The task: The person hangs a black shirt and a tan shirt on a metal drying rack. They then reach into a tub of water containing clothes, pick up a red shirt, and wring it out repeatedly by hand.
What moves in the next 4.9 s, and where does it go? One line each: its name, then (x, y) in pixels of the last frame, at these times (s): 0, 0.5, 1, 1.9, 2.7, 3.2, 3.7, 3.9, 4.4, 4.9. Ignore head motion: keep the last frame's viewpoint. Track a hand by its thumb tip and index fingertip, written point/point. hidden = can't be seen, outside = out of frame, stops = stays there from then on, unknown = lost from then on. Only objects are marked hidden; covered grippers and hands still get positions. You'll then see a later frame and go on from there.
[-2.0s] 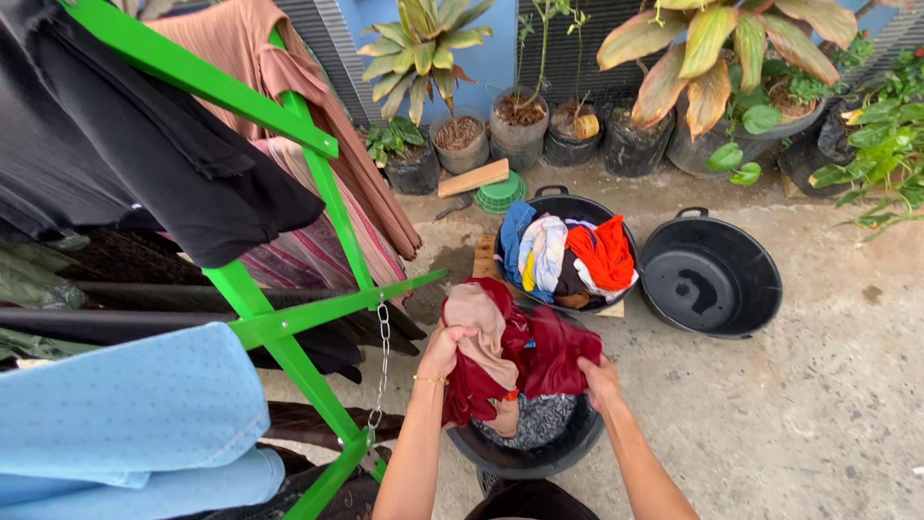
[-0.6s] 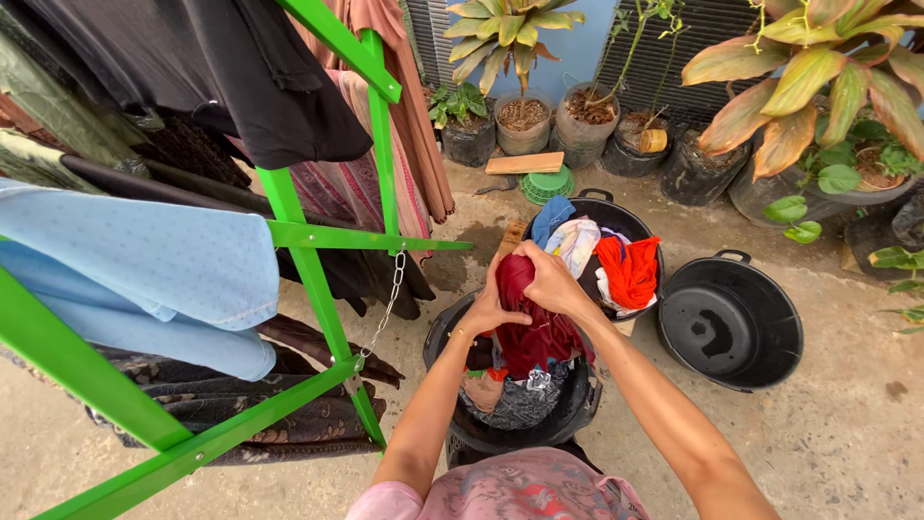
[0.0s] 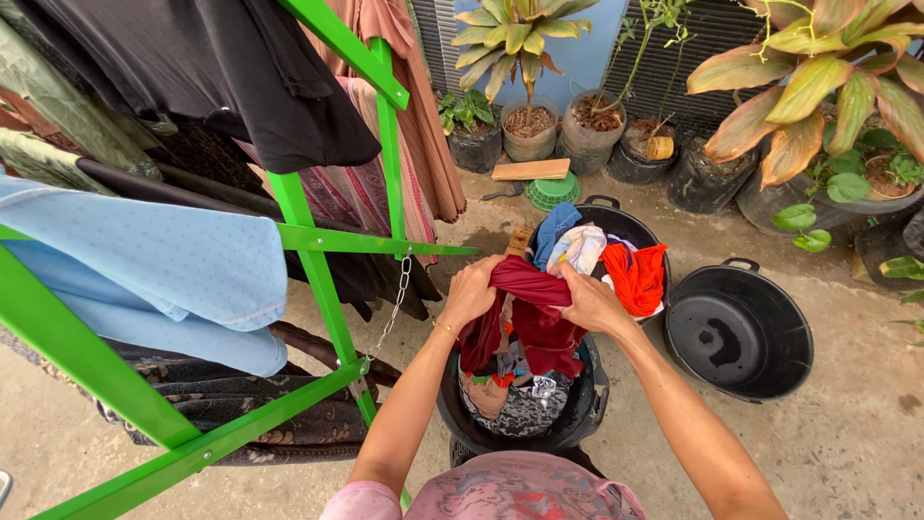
dark red shirt with beige panel: (525, 306) (507, 323) (495, 325) (498, 306) (505, 291) (513, 289) (523, 304) (512, 304) (522, 307) (522, 303)
left hand: (490, 284)/(502, 259) (501, 299)/(491, 259) (464, 302)/(518, 304) (494, 276)/(503, 278) (507, 280)/(513, 286) (512, 279)/(517, 295) (525, 273)/(529, 278) (513, 277)/(516, 280) (527, 282)/(534, 283) (524, 297)/(528, 309)
right hand: (557, 309)/(553, 268) (516, 311)/(500, 276) (509, 326)/(494, 309) (530, 322)/(514, 294) (504, 340)/(508, 337) (508, 346)/(510, 342) (520, 333)/(545, 304) (529, 335)/(558, 291) (523, 328)/(525, 330) (504, 350)/(508, 355)

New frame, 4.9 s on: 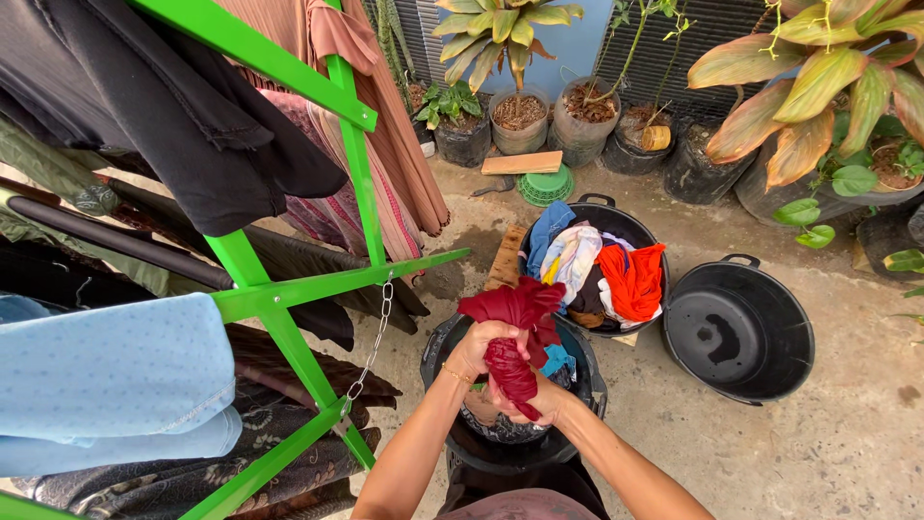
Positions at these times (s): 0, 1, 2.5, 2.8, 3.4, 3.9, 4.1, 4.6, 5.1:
dark red shirt with beige panel: (511, 335) (516, 368) (509, 347) (516, 364) (498, 338) (509, 367) (519, 360) (520, 354) (521, 340)
left hand: (513, 329)/(517, 342) (503, 369)/(531, 379) (455, 315)/(522, 287) (472, 306)/(515, 292) (512, 305)/(513, 321) (516, 325)/(527, 328) (515, 340)/(529, 353) (544, 363)/(535, 344) (539, 350)/(520, 333)
right hand: (493, 387)/(497, 392) (541, 298)/(506, 299) (496, 342)/(487, 339) (511, 366)/(503, 354) (509, 357)/(517, 347) (557, 324)/(504, 329) (579, 310)/(522, 297) (505, 301)/(511, 319) (494, 301)/(501, 287)

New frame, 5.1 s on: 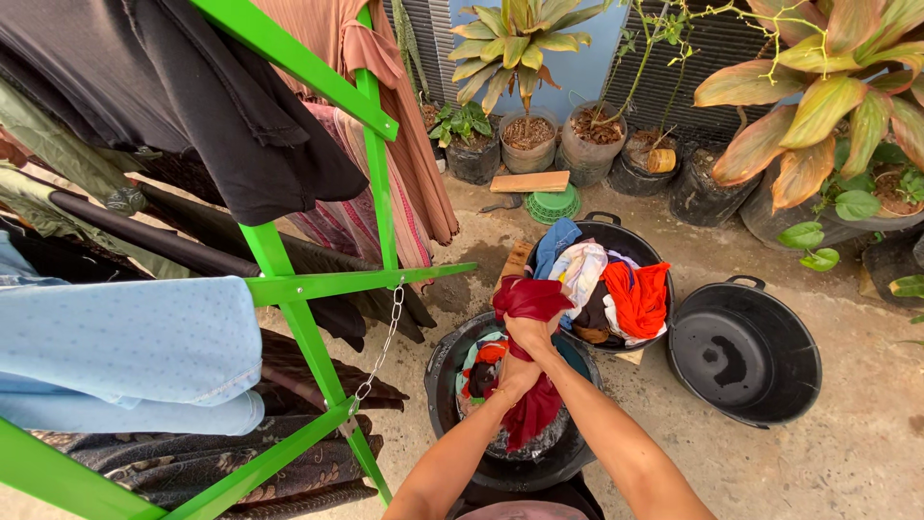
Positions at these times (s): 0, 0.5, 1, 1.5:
dark red shirt with beige panel: (530, 350) (526, 371) (519, 369) (510, 360)
left hand: (547, 359)/(529, 343) (520, 346)/(522, 337) (513, 351)/(510, 333) (504, 359)/(508, 335)
right hand: (503, 310)/(510, 297) (532, 326)/(531, 341) (536, 333)/(537, 308) (535, 317)/(530, 307)

